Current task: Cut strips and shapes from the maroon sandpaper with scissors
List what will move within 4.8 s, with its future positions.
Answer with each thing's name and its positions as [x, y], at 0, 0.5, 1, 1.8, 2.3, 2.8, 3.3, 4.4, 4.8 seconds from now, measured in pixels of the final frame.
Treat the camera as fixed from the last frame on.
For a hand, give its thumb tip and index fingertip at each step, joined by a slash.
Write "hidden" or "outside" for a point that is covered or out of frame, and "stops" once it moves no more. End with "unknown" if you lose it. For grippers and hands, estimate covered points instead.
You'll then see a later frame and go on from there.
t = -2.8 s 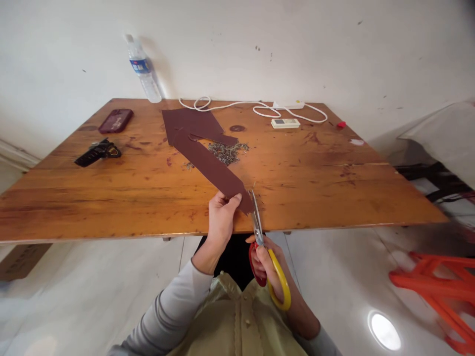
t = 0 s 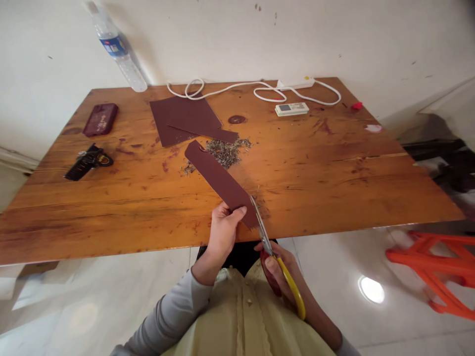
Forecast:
long maroon sandpaper strip: [220, 181] [222, 182] [220, 181] [218, 182] [217, 184] [211, 184] [212, 183] [215, 182] [207, 187]
right hand: [264, 254]/[256, 254] [264, 257]/[255, 253] [261, 253]/[254, 253] [263, 258]/[255, 255] [262, 256]/[254, 257] [266, 261]/[253, 254] [264, 265]/[253, 253] [264, 256]/[255, 255] [268, 260]/[253, 252]

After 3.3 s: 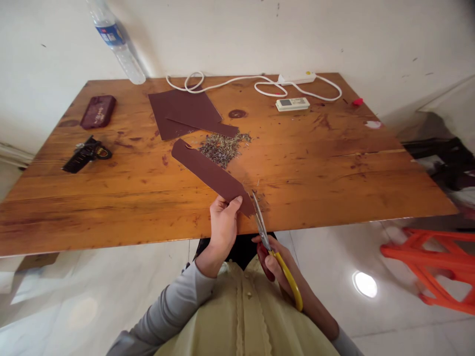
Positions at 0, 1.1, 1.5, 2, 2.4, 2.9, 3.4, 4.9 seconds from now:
right hand: [263, 256]/[252, 246] [264, 248]/[255, 247] [267, 251]/[253, 245] [263, 246]/[253, 244] [261, 246]/[254, 246] [261, 249]/[252, 243] stops

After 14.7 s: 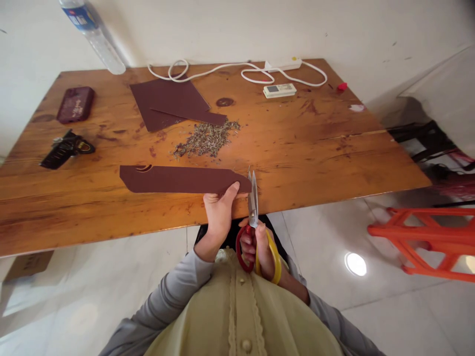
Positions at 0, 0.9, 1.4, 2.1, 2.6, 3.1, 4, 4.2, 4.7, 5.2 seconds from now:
long maroon sandpaper strip: [186, 180] [186, 181] [189, 176] [183, 175] [226, 149] [271, 200] [233, 155] [234, 162] [233, 171] [238, 170]
scissors with red and yellow handles: [254, 225] [252, 226] [254, 227] [267, 225] [265, 227] [292, 235] [257, 229] [255, 233] [256, 232] [257, 229]
left hand: [238, 182]/[232, 187] [238, 181]/[232, 187] [236, 181]/[232, 186] [233, 178]/[226, 183] [235, 187]/[240, 188] [237, 204]/[237, 216] [233, 179]/[222, 181] [239, 183]/[229, 188] [246, 193]/[238, 191] [246, 198]/[238, 198]
right hand: [261, 221]/[242, 229] [257, 222]/[241, 230] [256, 223]/[243, 231] [275, 220]/[252, 223] [273, 220]/[248, 222] [295, 239]/[273, 228] [256, 231]/[243, 225] [255, 235]/[241, 230] [257, 234]/[242, 229] [258, 229]/[241, 224]

